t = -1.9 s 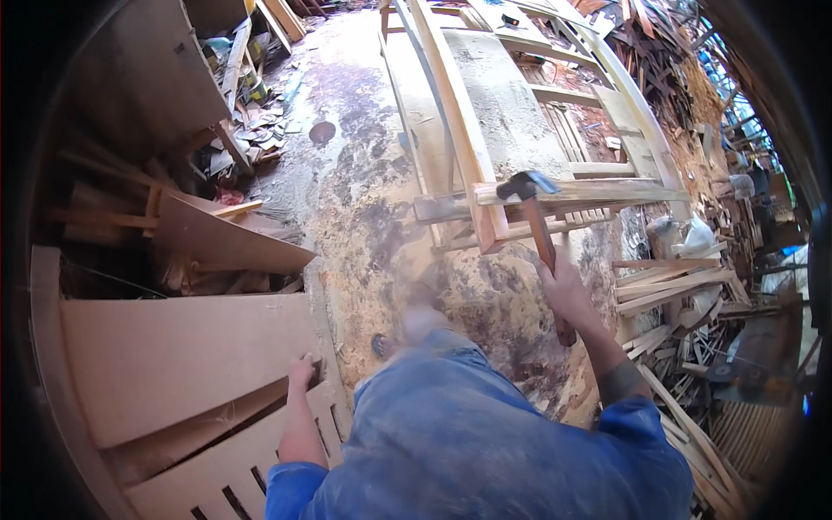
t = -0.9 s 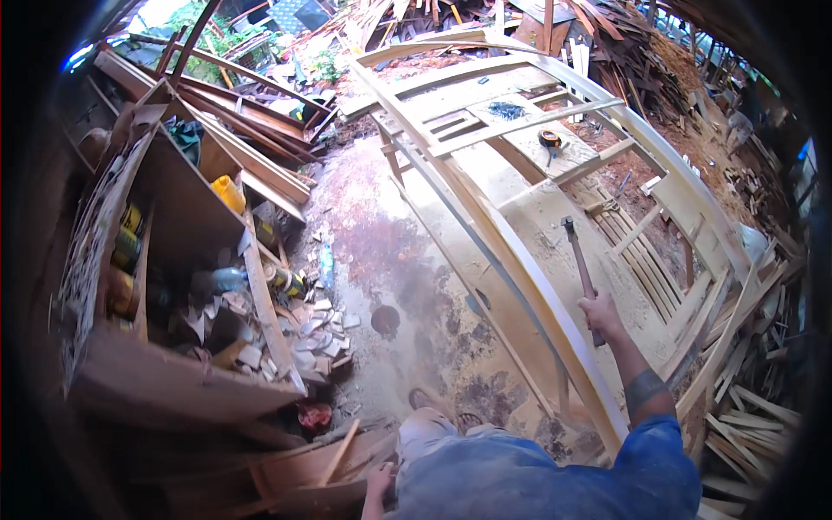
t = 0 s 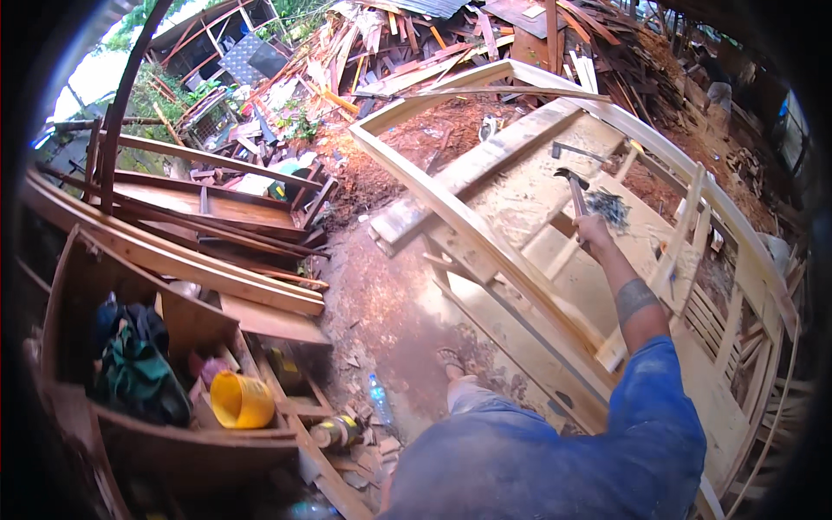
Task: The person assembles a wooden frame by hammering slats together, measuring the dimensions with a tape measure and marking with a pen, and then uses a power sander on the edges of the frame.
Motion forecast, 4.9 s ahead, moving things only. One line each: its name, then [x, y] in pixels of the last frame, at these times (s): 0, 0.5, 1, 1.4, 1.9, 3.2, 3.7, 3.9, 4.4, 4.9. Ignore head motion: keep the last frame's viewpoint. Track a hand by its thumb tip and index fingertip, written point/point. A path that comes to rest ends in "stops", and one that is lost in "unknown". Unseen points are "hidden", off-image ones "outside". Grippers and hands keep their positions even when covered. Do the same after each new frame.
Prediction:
claw hammer with wooden handle: [578, 201] [550, 187] [550, 187] [550, 187] [550, 187] [550, 187] [550, 187] [550, 187] [550, 187] hidden
large pale rectangular wooden frame: [611, 240] [611, 240] [611, 240] [611, 240] [611, 240] [581, 148] [607, 170] [602, 145] [638, 253] [638, 253]
left hand: [397, 460]/[401, 463] [340, 355]/[342, 362] [279, 253]/[281, 259] [298, 215]/[300, 219] [365, 131]/[365, 135] [539, 84]/[545, 92] [562, 101]/[571, 111] [556, 98]/[561, 110] [539, 93]/[537, 97] [551, 105]/[550, 104]
right hand: [574, 222]/[574, 226] [504, 162]/[513, 155] [364, 170]/[360, 168] [377, 161]/[373, 156] [379, 176]/[375, 166] [347, 196]/[355, 206] [444, 237]/[452, 248] [504, 214]/[504, 223] [527, 115]/[526, 124] [592, 67]/[592, 72]

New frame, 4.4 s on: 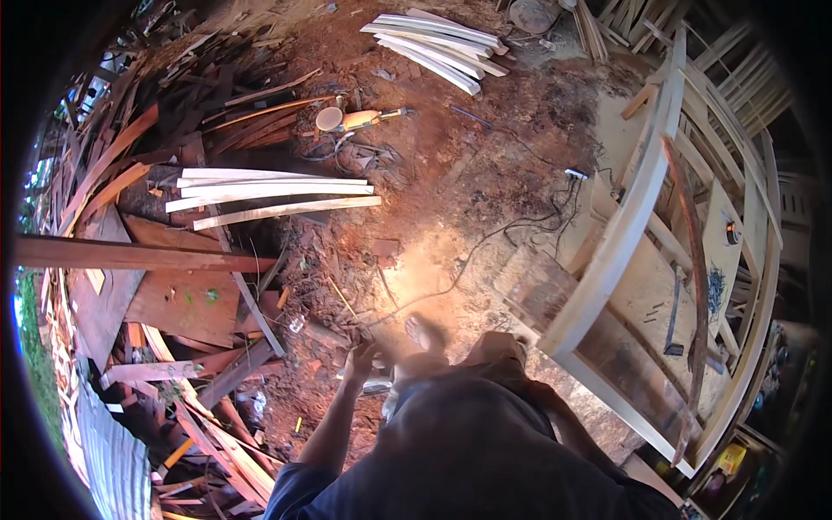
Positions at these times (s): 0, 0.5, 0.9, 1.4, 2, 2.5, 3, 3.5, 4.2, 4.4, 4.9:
white power strip: [575, 173] [575, 173] [575, 173] [575, 173] [575, 173] [575, 173] [575, 173] [571, 171] [558, 159] [559, 158] [570, 159]
left hand: [377, 345]/[383, 346] [354, 300]/[351, 302] [354, 205]/[352, 208] [370, 214]/[365, 208] [406, 146]/[405, 144] [485, 134]/[484, 136] [525, 150]/[523, 152] [530, 145]/[530, 146] [527, 170]/[522, 174] [546, 184]/[543, 182] [558, 185]/[557, 192]
right hand: [518, 386]/[519, 382] [439, 220]/[435, 220] [405, 174]/[408, 183] [374, 180]/[377, 173] [459, 108]/[462, 110] [564, 147]/[566, 151] [575, 185]/[575, 192] [573, 185]/[569, 191] [562, 172]/[564, 175] [563, 176]/[569, 179] [574, 168]/[571, 176]

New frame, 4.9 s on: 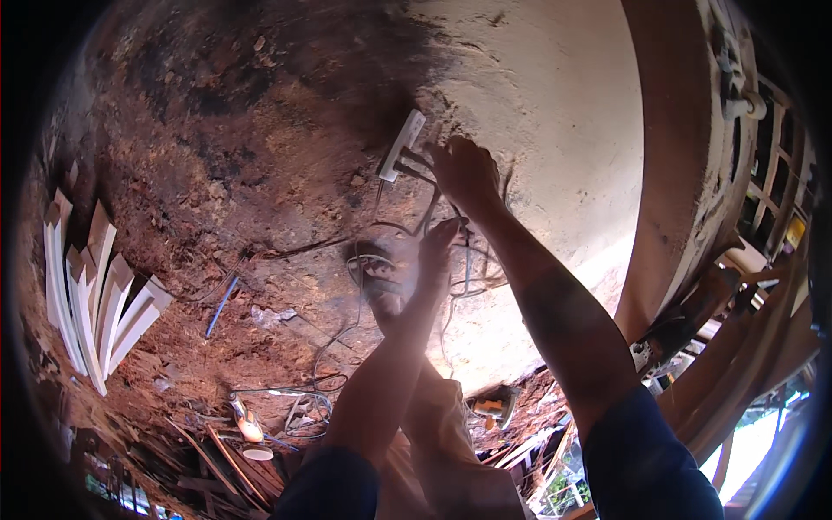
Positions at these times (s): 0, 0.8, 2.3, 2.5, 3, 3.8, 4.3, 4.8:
orange power sander: [248, 425] [248, 425] [260, 432] [270, 447] outside outside outside [597, 509]
white power strip: [402, 144] [416, 150] hidden [434, 163] stops
left hand: [455, 222]/[462, 223] [434, 224]/[438, 226] [386, 484]/[382, 476] [378, 479]/[377, 471] [326, 518]/[315, 519] outside outside outside
right hand: [435, 149]/[446, 158] [438, 138]/[452, 150] [267, 425]/[275, 414] [289, 450]/[298, 445] outside outside outside outside/[601, 511]

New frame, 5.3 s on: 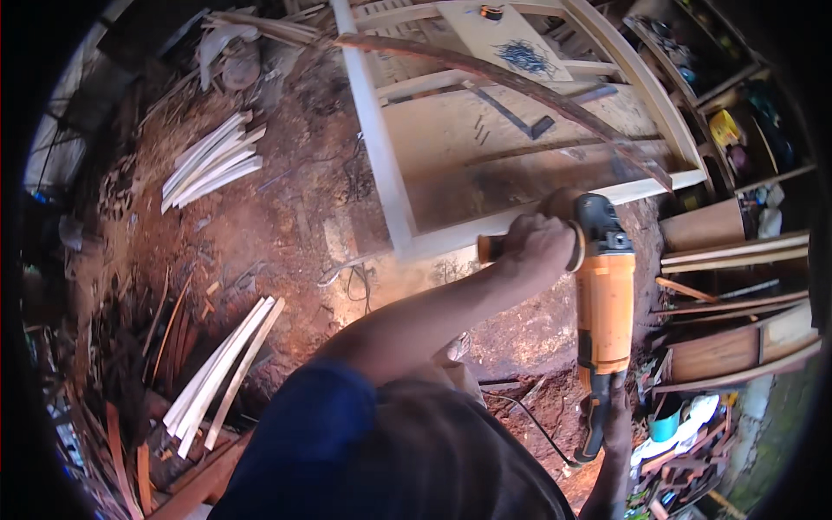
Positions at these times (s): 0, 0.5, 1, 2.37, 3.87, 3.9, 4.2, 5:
orange power sander: [605, 305] [497, 324] [505, 323] [515, 280] [720, 277] [722, 273] [722, 229] [730, 163]
left hand: [553, 253]/[549, 251] [424, 318]/[409, 303] [436, 307]/[427, 295] [454, 301]/[436, 304] [702, 255]/[694, 248] [707, 247]/[700, 241] [712, 220]/[704, 210] [725, 178]/[719, 180]
right hand: [619, 377]/[591, 389] [549, 395]/[538, 386] [525, 389]/[524, 390] [592, 306]/[584, 314] [734, 325]/[713, 327] [738, 317]/[718, 320] [743, 279]/[727, 273] [752, 181]/[740, 176]

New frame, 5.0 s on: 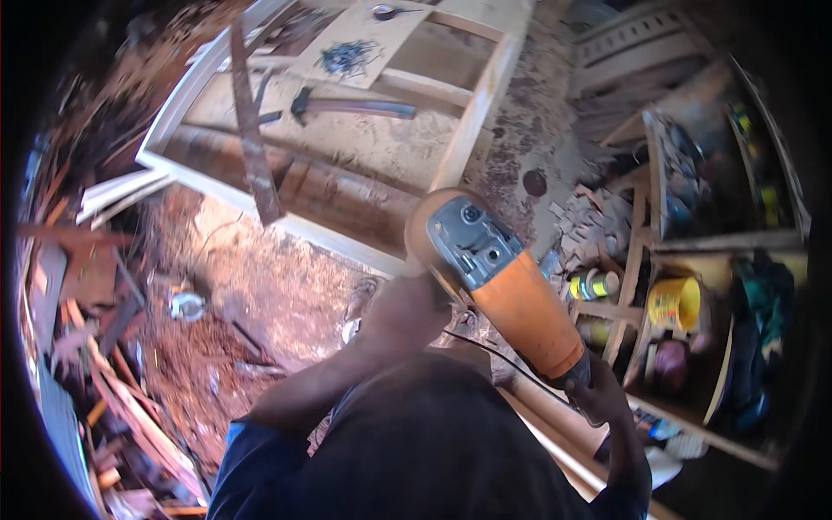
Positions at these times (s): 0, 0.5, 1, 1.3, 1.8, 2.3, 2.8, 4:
orange power sander: [517, 305] [536, 255] [540, 258] [536, 256] [561, 209] [555, 190] [554, 234] [377, 331]
left hand: [443, 308]/[425, 300] [462, 267]/[455, 275] [464, 297]/[464, 296] [459, 300]/[459, 300] [489, 220]/[488, 220] [485, 200]/[483, 195] [484, 270]/[481, 270] [319, 316]/[305, 300]
right hand: [563, 384]/[564, 358] [596, 302]/[588, 280] [607, 307]/[594, 293] [603, 306]/[592, 291] [620, 252]/[616, 244] [613, 238]/[607, 232] [619, 280]/[607, 260] [418, 424]/[444, 381]

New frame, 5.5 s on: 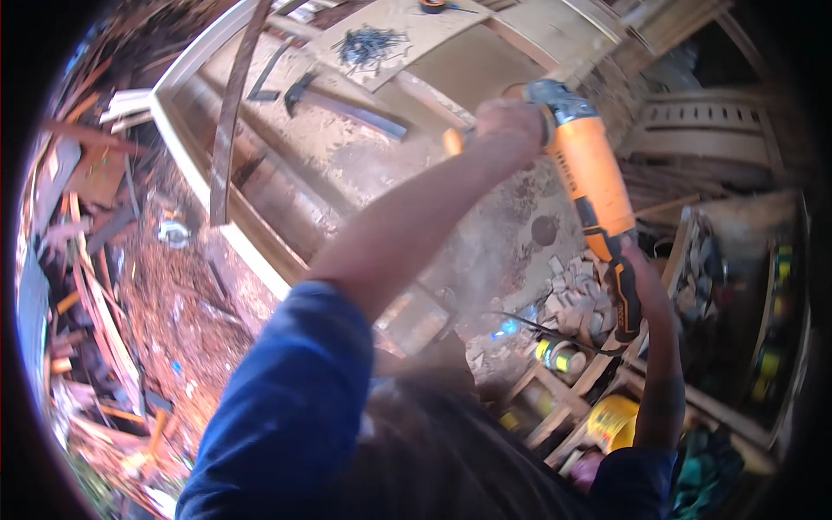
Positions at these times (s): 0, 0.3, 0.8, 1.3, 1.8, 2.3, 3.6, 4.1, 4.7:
orange power sander: [589, 169] [596, 216] [455, 338] [447, 339] [619, 135] [486, 300] [120, 262] [101, 162] [156, 56]
left hand: [532, 141]/[527, 131] [528, 193]/[523, 186] [356, 365]/[357, 362] [366, 371]/[360, 370] [564, 95]/[559, 82] [398, 326]/[395, 318] [109, 288]/[109, 289] [86, 175]/[86, 177] [145, 51]/[146, 50]
right hand: [622, 244]/[608, 256] [634, 287]/[624, 288] [533, 395]/[536, 353] [525, 388]/[526, 341] [654, 191]/[642, 216] [561, 356]/[558, 328] [127, 275]/[149, 251] [112, 175]/[132, 163] [146, 89]/[157, 84]

